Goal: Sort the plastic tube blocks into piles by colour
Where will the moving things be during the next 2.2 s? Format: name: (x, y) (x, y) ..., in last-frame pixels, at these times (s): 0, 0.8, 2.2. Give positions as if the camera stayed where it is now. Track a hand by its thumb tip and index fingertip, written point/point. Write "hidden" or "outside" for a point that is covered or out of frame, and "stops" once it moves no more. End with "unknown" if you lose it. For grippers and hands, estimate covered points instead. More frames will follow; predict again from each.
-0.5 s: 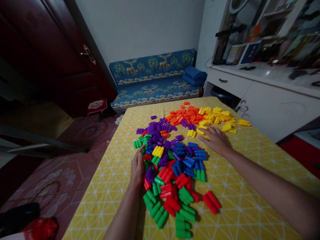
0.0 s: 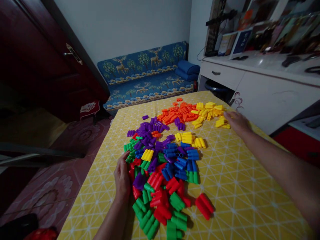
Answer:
pile of yellow tube blocks: (210, 113) (211, 109) (203, 127)
pile of orange tube blocks: (178, 113) (180, 111) (177, 132)
pile of purple tube blocks: (151, 133) (148, 130) (150, 152)
pile of red and green tube blocks: (156, 197) (157, 186) (157, 186)
left hand: (125, 160)/(130, 153) (179, 126)/(176, 118) (178, 122)/(178, 115)
right hand: (223, 113)/(224, 114) (183, 123)/(185, 116) (197, 113)/(198, 112)

